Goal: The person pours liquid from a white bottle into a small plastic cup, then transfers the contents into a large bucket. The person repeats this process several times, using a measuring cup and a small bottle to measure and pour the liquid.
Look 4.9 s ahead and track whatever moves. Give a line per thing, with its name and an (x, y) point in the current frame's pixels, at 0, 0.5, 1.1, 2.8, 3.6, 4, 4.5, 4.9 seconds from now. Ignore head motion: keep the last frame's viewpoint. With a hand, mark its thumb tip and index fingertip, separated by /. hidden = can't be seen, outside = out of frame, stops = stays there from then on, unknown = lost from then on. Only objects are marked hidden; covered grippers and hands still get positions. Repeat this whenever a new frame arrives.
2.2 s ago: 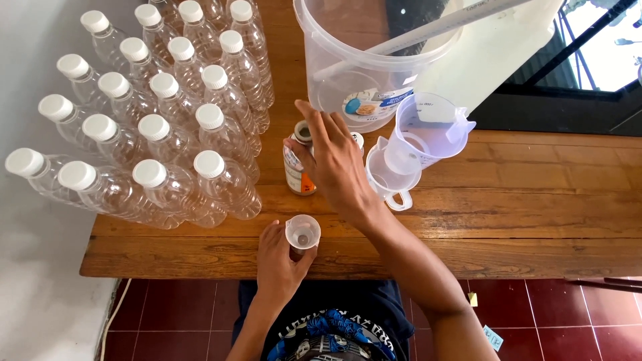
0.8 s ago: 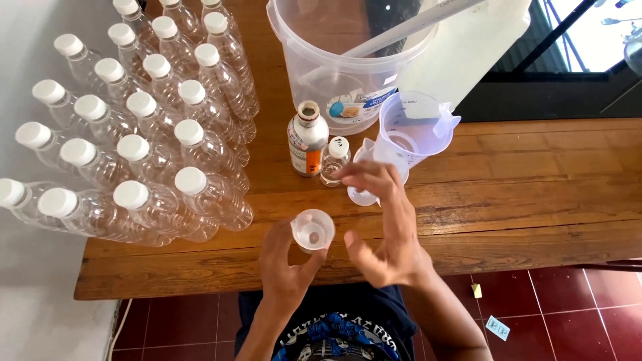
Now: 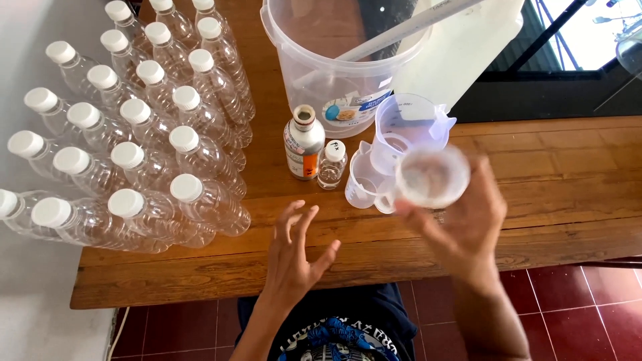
small clear plastic measuring cup: (431, 178) (398, 4) (339, 14) (376, 2) (321, 216) (313, 215) stops
left hand: (337, 244)/(316, 210) (318, 235)/(312, 214) (319, 236)/(314, 218) (321, 239)/(316, 222) (325, 246)/(316, 216) (310, 235)/(309, 216) (315, 232)/(306, 220) (312, 229)/(307, 221)
right hand: (397, 204)/(433, 158) outside (337, 40)/outside outside (319, 236)/(330, 199) (308, 234)/(319, 197) (324, 161)/(345, 134) (325, 159)/(334, 139)

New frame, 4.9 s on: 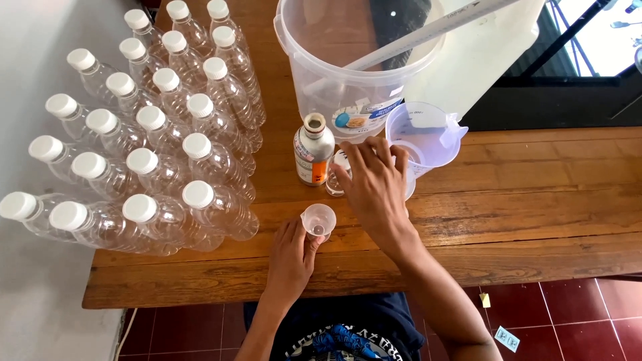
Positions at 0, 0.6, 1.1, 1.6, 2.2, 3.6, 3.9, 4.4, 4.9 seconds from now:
small clear bottle: (336, 178) (355, 235) stops
white bottle cap marked Fix: (342, 157) (366, 222) (354, 222) (355, 224) (355, 221) (357, 224) (360, 225) (376, 232) (387, 249)
right hand: (334, 166)/(344, 146) (355, 235)/(374, 206) (350, 231)/(356, 206) (336, 230)/(366, 219) (344, 227)/(359, 213) (370, 236)/(360, 208) (373, 240)/(364, 212) (377, 249)/(385, 223) (375, 254)/(389, 241)

